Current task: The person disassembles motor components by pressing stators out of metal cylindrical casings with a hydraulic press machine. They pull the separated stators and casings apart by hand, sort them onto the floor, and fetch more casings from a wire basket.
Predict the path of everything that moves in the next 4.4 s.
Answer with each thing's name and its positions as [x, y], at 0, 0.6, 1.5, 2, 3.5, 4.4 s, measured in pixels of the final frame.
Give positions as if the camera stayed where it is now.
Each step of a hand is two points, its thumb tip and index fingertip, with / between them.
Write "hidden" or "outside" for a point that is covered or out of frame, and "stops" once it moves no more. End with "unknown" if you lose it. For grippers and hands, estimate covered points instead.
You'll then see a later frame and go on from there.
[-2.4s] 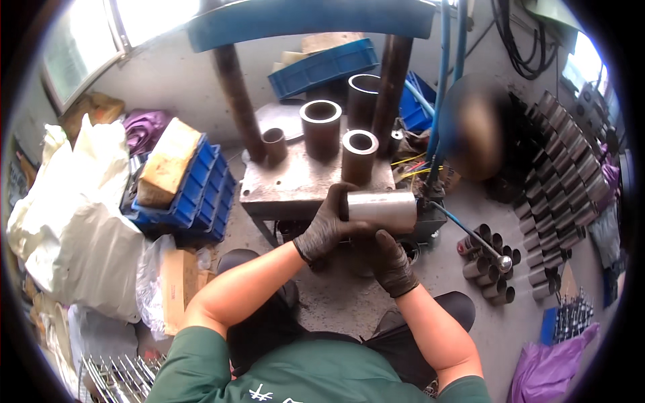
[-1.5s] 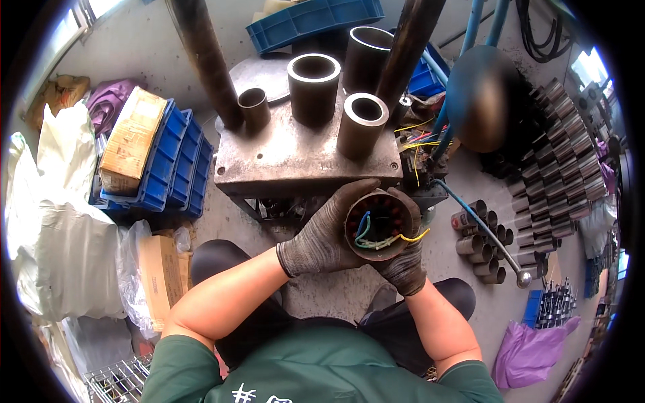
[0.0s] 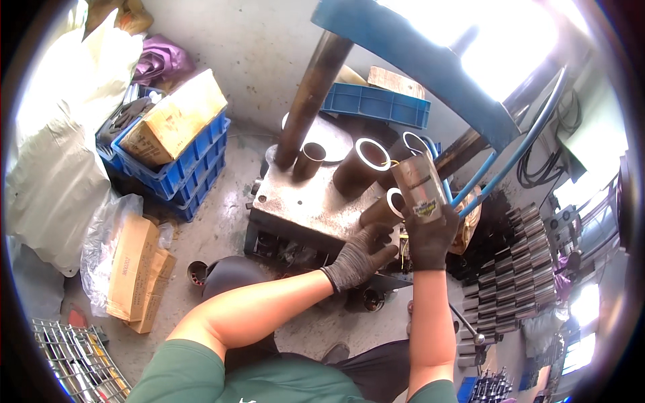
shiny motor casing with stator: [419, 187] [399, 152] [384, 145] [388, 146] stops
thick-walled steel sleeve: [383, 211] [383, 211] [383, 211] [383, 211] [383, 211] [355, 192]
blue press lever with ball knob: [462, 319] [462, 319] [462, 319] [462, 319] [452, 306] [477, 258]
left hand: [395, 251]/[392, 230] [378, 293]/[382, 281] [363, 310]/[368, 301] [361, 314]/[367, 305] [349, 304]/[352, 287] [360, 193]/[365, 178]
right hand: [441, 205]/[425, 192] [424, 133]/[420, 137] [387, 113]/[403, 117] [389, 116]/[393, 112] [476, 339]/[483, 332] [499, 254]/[513, 257]

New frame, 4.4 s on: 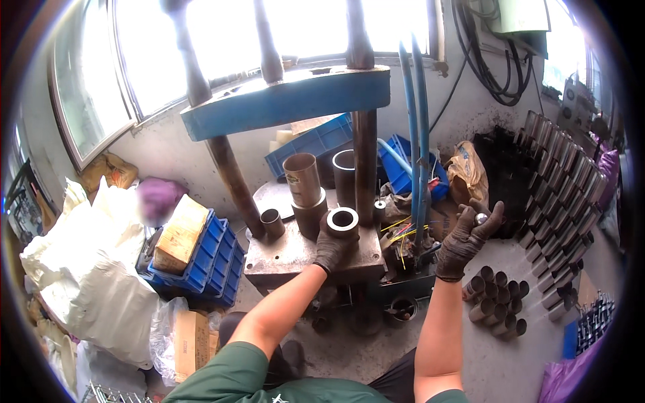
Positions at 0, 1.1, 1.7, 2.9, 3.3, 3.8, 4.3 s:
thick-walled steel sleeve: [341, 230] [321, 142] [315, 150] [318, 149] stops
small steel tube: [272, 224] [272, 224] [272, 224] [261, 171] [290, 128] [313, 116] [312, 117]
blue press lever with ball knob: [462, 230] hidden hidden hidden hidden hidden [455, 295]
left hand: [352, 227]/[349, 213] [325, 127]/[323, 131] [327, 144]/[324, 138] [265, 170]/[265, 165] [301, 124]/[296, 114] [330, 124]/[305, 121] [333, 130]/[308, 125]
right hand: [477, 212]/[501, 203] [493, 215]/[489, 222] [493, 218]/[491, 217] [493, 203]/[491, 198] [492, 205]/[490, 199] [470, 240]/[468, 230] [448, 347]/[451, 340]

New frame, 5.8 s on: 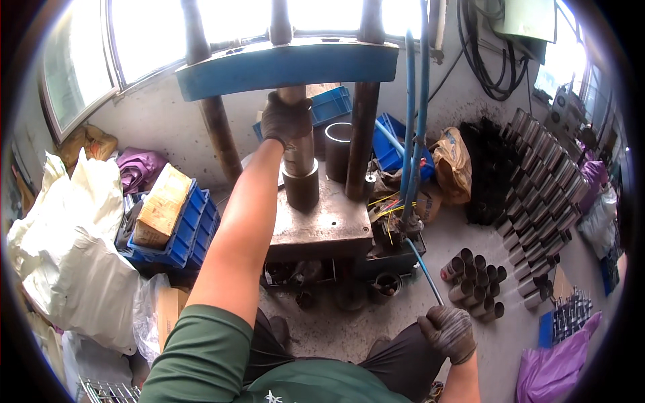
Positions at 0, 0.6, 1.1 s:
left hand: [309, 103]/[280, 100] [309, 108]/[279, 105] [311, 117]/[278, 109]

